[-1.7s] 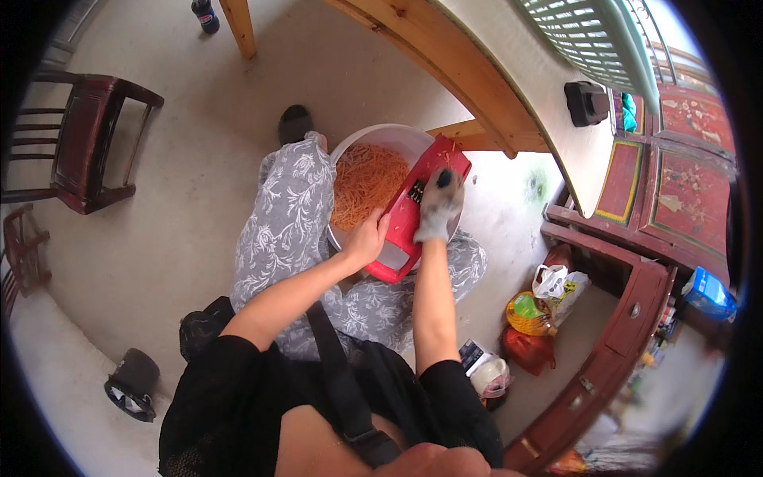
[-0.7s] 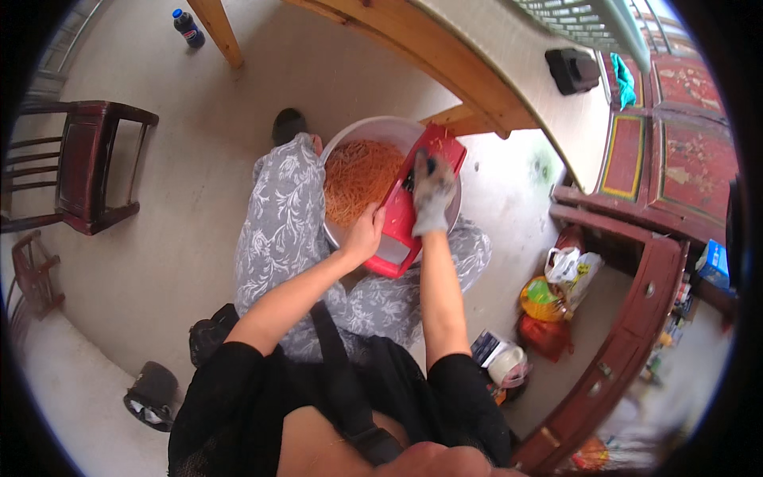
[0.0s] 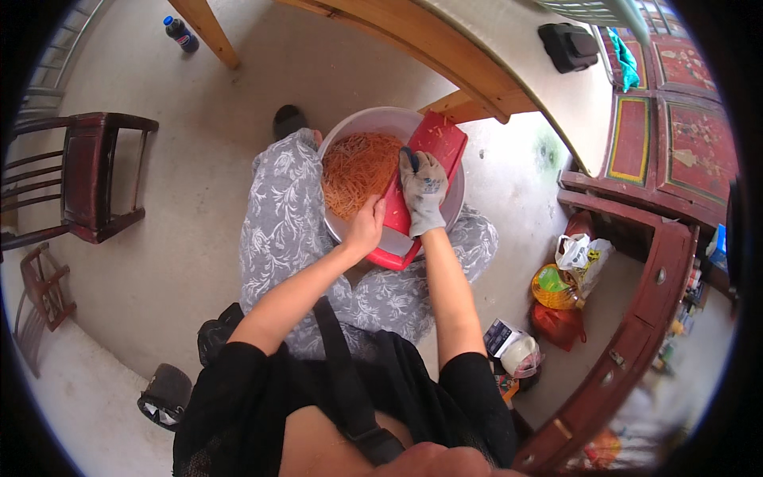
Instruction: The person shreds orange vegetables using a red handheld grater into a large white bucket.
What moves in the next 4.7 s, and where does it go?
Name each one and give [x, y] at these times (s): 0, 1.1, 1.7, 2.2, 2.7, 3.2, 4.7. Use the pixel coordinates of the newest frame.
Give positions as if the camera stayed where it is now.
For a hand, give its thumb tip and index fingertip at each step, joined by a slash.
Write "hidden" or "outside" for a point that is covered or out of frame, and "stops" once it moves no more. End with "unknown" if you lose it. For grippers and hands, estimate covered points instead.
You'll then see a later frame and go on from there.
right hand: [400, 157]/[412, 164] [420, 210]/[425, 195] [427, 195]/[433, 190] [423, 198]/[431, 192] [425, 163]/[432, 162] [420, 183]/[425, 178] [426, 170]/[431, 174]

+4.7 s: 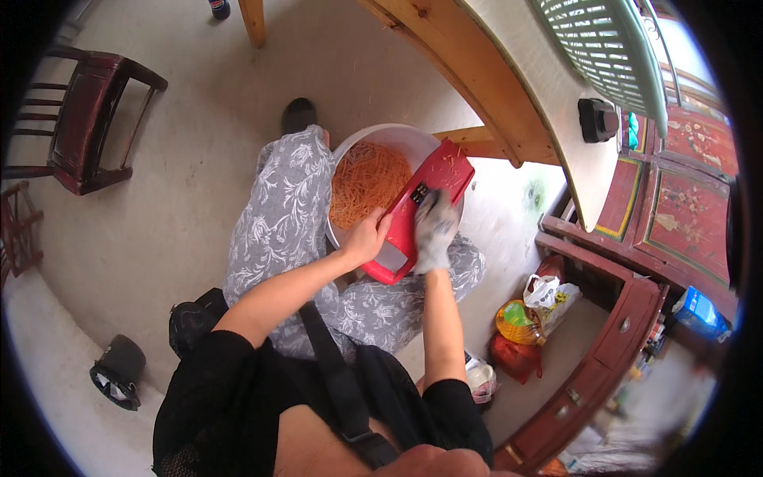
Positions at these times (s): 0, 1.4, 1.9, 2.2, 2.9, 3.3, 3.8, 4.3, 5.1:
red handheld grater: [416, 210] [418, 208] [415, 208] [416, 208] [415, 210] [418, 207] [413, 210] [417, 208] [391, 217]
small carrot piece: hidden hidden hidden hidden hidden hidden [427, 187] [403, 211] hidden
left hand: [389, 214]/[386, 213] [389, 213]/[386, 210] [388, 217]/[384, 214] [388, 216]/[384, 214] [387, 214]/[384, 210] [388, 213]/[385, 209] [385, 216]/[382, 214] [386, 213]/[383, 211] [374, 199]/[377, 205]
right hand: [434, 190]/[438, 195] [444, 178]/[450, 174] [441, 165]/[448, 172] [423, 191]/[429, 198] [427, 181]/[445, 170] [444, 179]/[470, 166] [453, 190]/[454, 178] [418, 210]/[428, 209] [444, 220]/[439, 210]

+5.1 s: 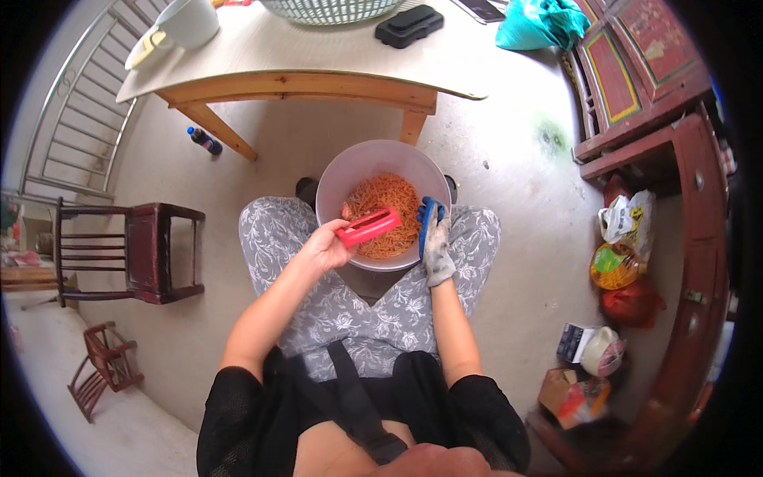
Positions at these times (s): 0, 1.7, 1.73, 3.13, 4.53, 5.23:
red handheld grater: [368, 225] [359, 218] [358, 219] [349, 210] [352, 202] [325, 208]
metal grater blade insert: hidden hidden hidden [356, 199] hidden [382, 208]
left hand: [344, 219]/[351, 222] [356, 254]/[349, 229] [356, 255]/[349, 228] [316, 224]/[322, 226] [308, 229]/[306, 216] [296, 225]/[299, 222]
right hand: [432, 206]/[428, 201] [371, 208]/[376, 195] [372, 206]/[375, 194] [390, 212]/[373, 209] [369, 242]/[366, 236] [388, 215]/[385, 213]

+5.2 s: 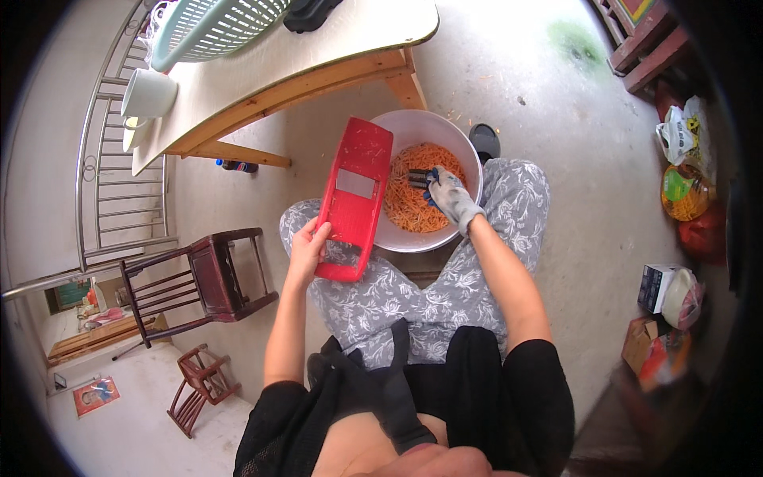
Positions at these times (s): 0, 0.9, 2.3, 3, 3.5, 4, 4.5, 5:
red handheld grater: [354, 198] [349, 197] [355, 196] [358, 198] [379, 205] [384, 225] [378, 241] [337, 238]
metal grater blade insert: [421, 179] [400, 181] [404, 175] [408, 180] [381, 190] [383, 208] [385, 227] [338, 221]
left hand: [328, 224]/[333, 219] [317, 221]/[326, 233] [322, 224]/[339, 223] [325, 224]/[340, 234] [347, 230]/[362, 231] [350, 241]/[360, 246] [346, 255]/[354, 261] [308, 260]/[318, 264]
right hand: [429, 184]/[426, 182] [431, 175]/[414, 179] [436, 168]/[423, 176] [434, 171]/[421, 179] [412, 189]/[406, 196] [375, 191]/[370, 181] [395, 174]/[397, 155] [419, 218]/[420, 202]

